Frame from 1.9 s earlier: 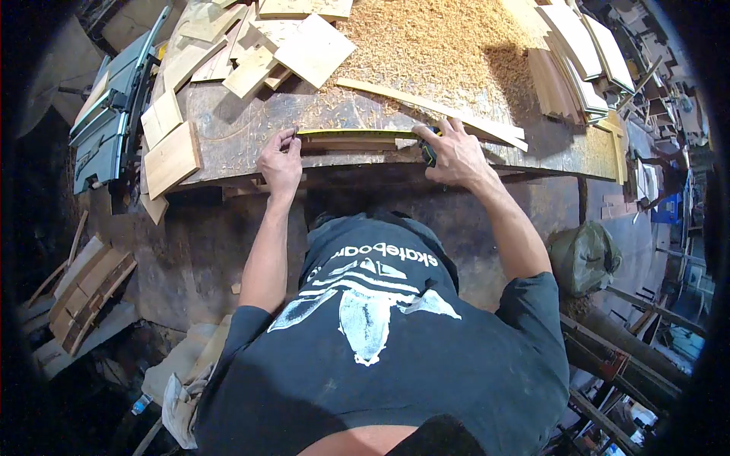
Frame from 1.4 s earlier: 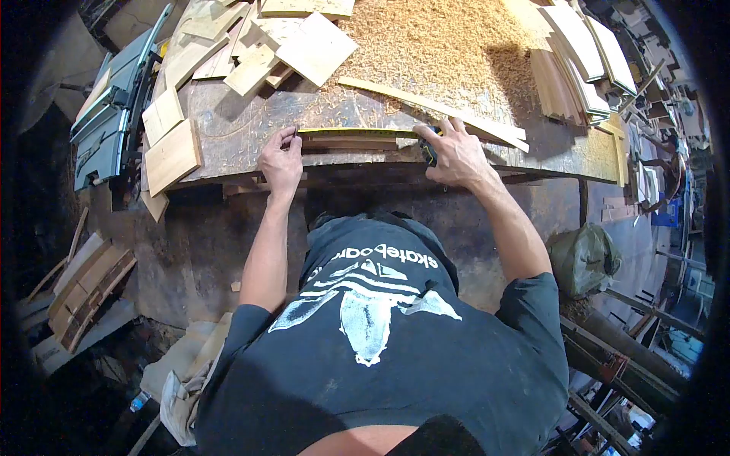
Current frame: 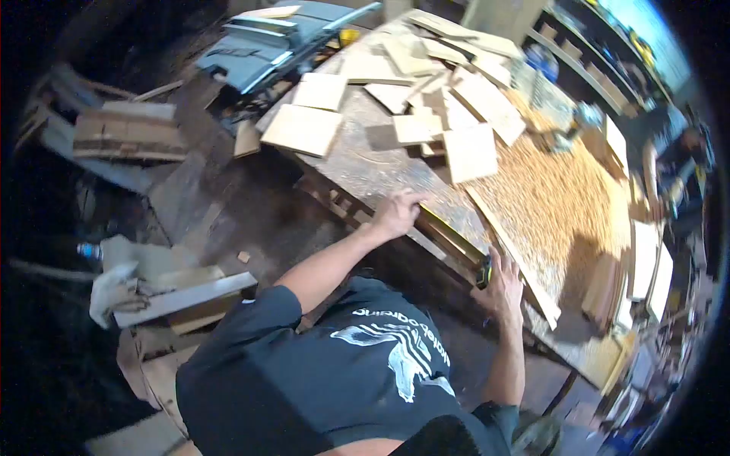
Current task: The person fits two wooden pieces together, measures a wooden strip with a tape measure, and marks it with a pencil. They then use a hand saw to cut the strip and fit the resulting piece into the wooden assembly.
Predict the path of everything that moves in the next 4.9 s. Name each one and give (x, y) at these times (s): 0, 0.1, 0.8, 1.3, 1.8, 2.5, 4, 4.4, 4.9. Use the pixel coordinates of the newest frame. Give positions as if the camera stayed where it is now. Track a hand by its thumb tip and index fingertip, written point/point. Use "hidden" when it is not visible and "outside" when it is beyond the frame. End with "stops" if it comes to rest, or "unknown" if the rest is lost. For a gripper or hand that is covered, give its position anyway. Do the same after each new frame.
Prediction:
yellow and black tape measure: (484, 275) (482, 273) (334, 239) (198, 232) (170, 196) (163, 165) (259, 193) (344, 189) (378, 193)
wooden pencil: hidden hidden hidden hidden hidden (221, 45) (374, 309) (422, 296) (435, 292)
left hand: (415, 209)/(424, 196) (414, 209)/(422, 197) (331, 207)/(346, 206) (187, 217)/(197, 212) (158, 196)/(164, 190) (153, 166)/(159, 163) (288, 206)/(280, 205) (378, 205)/(370, 212) (406, 205)/(403, 215)
right hand: (479, 291)/(495, 247) (477, 288)/(491, 246) (325, 260)/(340, 197) (192, 107)/(192, 104) (234, 42)/(234, 41) (226, 46)/(225, 46) (404, 274)/(414, 269) (464, 268)/(470, 270) (472, 263)/(477, 271)

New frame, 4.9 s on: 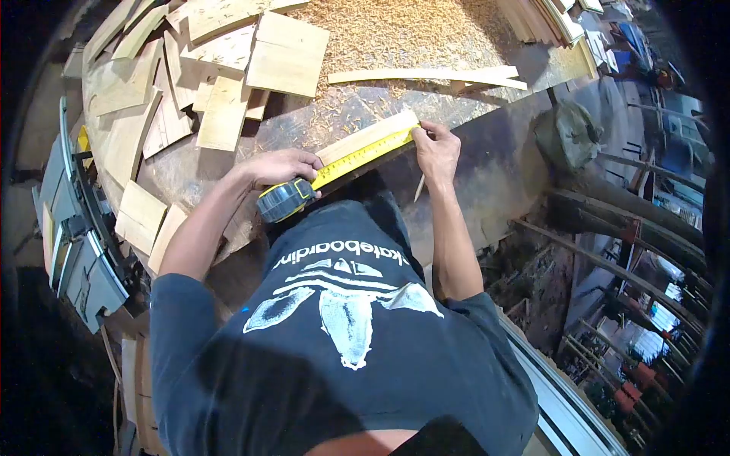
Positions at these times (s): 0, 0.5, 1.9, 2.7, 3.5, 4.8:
wooden pencil: (421, 185) (435, 185) (452, 109) (410, 99) (414, 113) (414, 115)
right hand: (416, 130)/(423, 125) (414, 130)/(422, 125) (493, 94)/(468, 85) (388, 129)/(394, 123) (389, 132)/(394, 128) (389, 133)/(393, 130)

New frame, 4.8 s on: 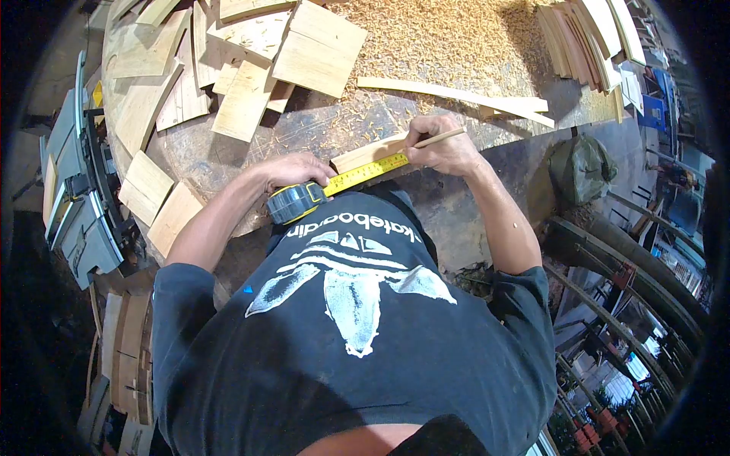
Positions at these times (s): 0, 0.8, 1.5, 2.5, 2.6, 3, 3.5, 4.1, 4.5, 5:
wooden pencil: (438, 138) (437, 139) (444, 133) (498, 161) (498, 154) (479, 127) (474, 124) stops
right hand: (410, 152)/(415, 149) (411, 154)/(415, 149) (412, 145)/(417, 143) (467, 147)/(466, 142) (462, 146)/(462, 142) (449, 140)/(449, 137) (449, 138)/(447, 134) stops

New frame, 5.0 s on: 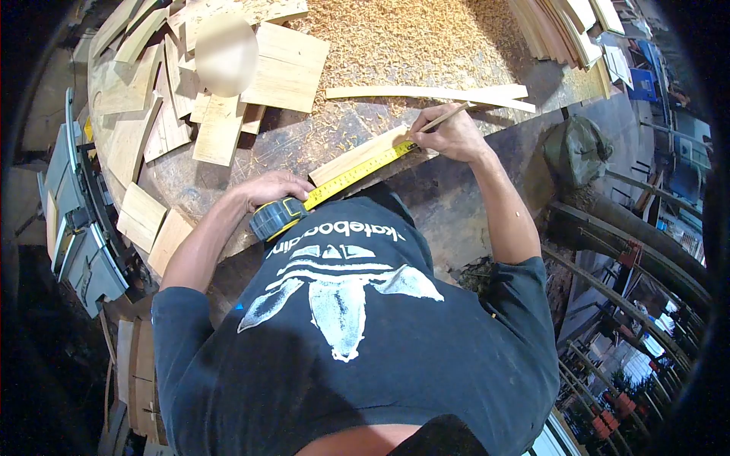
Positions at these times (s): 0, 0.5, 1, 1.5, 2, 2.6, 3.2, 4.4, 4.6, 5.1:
wooden pencil: (443, 119) (441, 119) (443, 119) (443, 119) (461, 112) (372, 136) (345, 145) (349, 149) stops
right hand: (416, 140)/(416, 135) (417, 140)/(416, 135) (417, 140)/(415, 136) (417, 140)/(415, 135) (421, 126)/(422, 121) (345, 164)/(349, 160) (325, 178)/(329, 171) (330, 180)/(335, 173) stops

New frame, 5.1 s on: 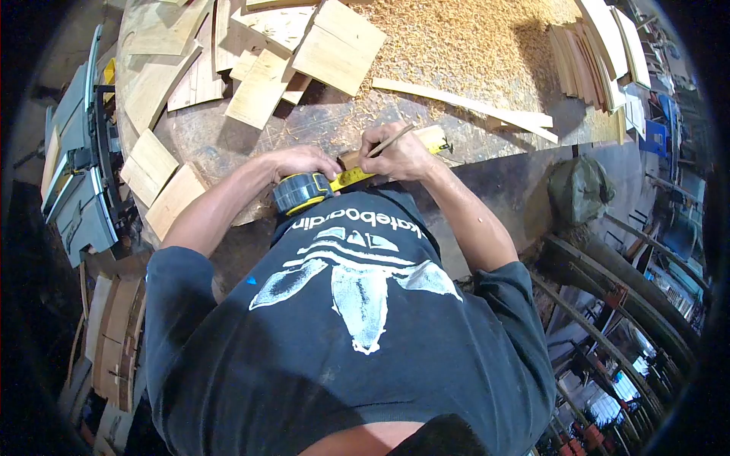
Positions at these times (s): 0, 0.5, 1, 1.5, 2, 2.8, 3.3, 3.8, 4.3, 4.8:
yellow and black tape measure: (302, 193) (302, 192) (303, 193) (301, 193) (297, 196) (300, 196) (300, 195) (299, 194) (287, 214) (276, 173)
wooden pencil: (390, 140) (390, 140) (416, 128) (518, 161) (480, 143) (444, 142) (442, 140) (441, 140) (480, 173) (504, 132)
left hand: (335, 181)/(339, 177) (334, 180)/(338, 177) (334, 181)/(337, 176) (335, 181)/(340, 178) (332, 181)/(334, 181) (330, 182)/(342, 183) (330, 182)/(344, 182) (331, 183)/(341, 184) (326, 191)/(326, 174) (291, 150)/(276, 118)
right hand: (365, 166)/(370, 158) (366, 162)/(368, 159) (373, 152)/(376, 151) (486, 146)/(486, 147) (464, 157)/(455, 150) (443, 152)/(445, 149) (442, 152)/(446, 151) (443, 151)/(446, 149) (447, 164)/(446, 154) (489, 138)/(493, 132)

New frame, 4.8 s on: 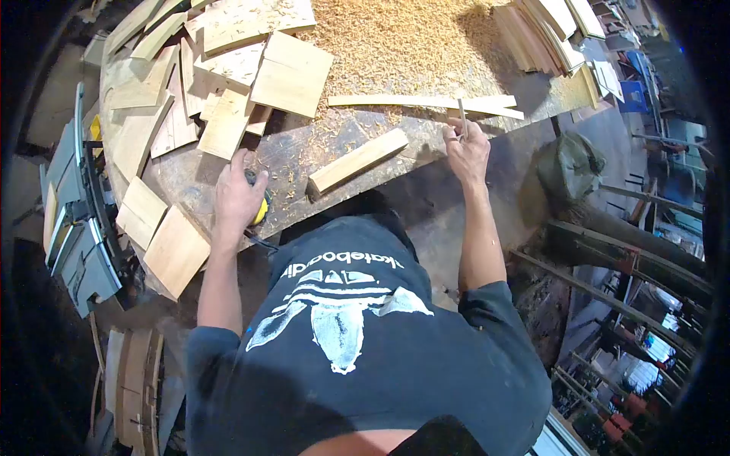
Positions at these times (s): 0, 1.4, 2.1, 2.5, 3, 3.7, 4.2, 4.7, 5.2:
wooden pencil: (462, 119) (534, 124) (507, 149) (416, 189) (428, 189) (455, 202) (296, 237) (158, 381) (123, 376)
long thin wooden strip: (429, 100) (436, 159) (390, 214) (325, 274) (309, 269) (328, 274) (281, 314) (217, 413) (174, 400)
left hand: (262, 177)/(245, 150) (419, 190)/(413, 176) (417, 219)/(409, 200) (347, 284)/(334, 271) (326, 270)/(312, 256) (356, 285)/(341, 265) outside (207, 429)/(199, 423) (170, 407)/(174, 402)
right hand: (448, 128)/(452, 121) (516, 128)/(507, 127) (470, 163)/(465, 167) (389, 202)/(383, 216) (401, 209)/(394, 216) (413, 210)/(417, 226) (279, 256)/(290, 263) (170, 389)/(177, 385) (132, 384)/(139, 381)

